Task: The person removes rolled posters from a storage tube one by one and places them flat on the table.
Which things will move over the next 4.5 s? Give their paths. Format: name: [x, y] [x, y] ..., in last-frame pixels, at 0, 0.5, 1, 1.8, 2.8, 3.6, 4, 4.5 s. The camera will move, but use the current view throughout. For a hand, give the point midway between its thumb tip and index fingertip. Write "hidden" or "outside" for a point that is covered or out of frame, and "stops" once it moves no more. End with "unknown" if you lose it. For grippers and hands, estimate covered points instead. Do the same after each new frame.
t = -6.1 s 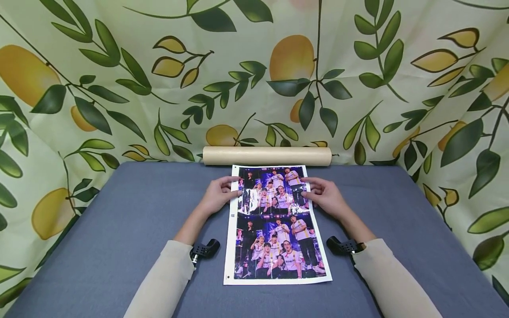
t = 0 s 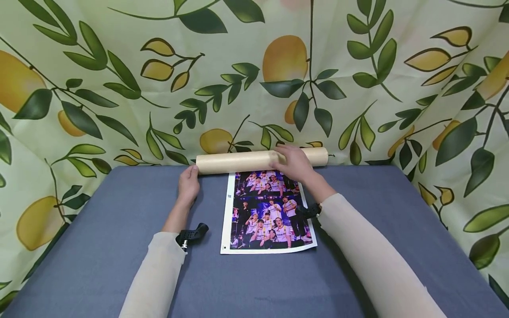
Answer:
tan cardboard tube: [262, 161] [262, 160] [262, 161] [262, 161] [262, 161] [262, 161] [268, 162] [284, 163]
white rolled poster: hidden hidden [193, 163] [184, 165] [174, 167] [165, 167] [160, 168] [164, 168]
left hand: [199, 169] [199, 168] [196, 166] [173, 168] [168, 152] [192, 164] [176, 167] [176, 168]
right hand: [275, 156] [270, 158] [269, 158] [269, 158] [268, 158] [269, 158] [274, 159] [290, 162]

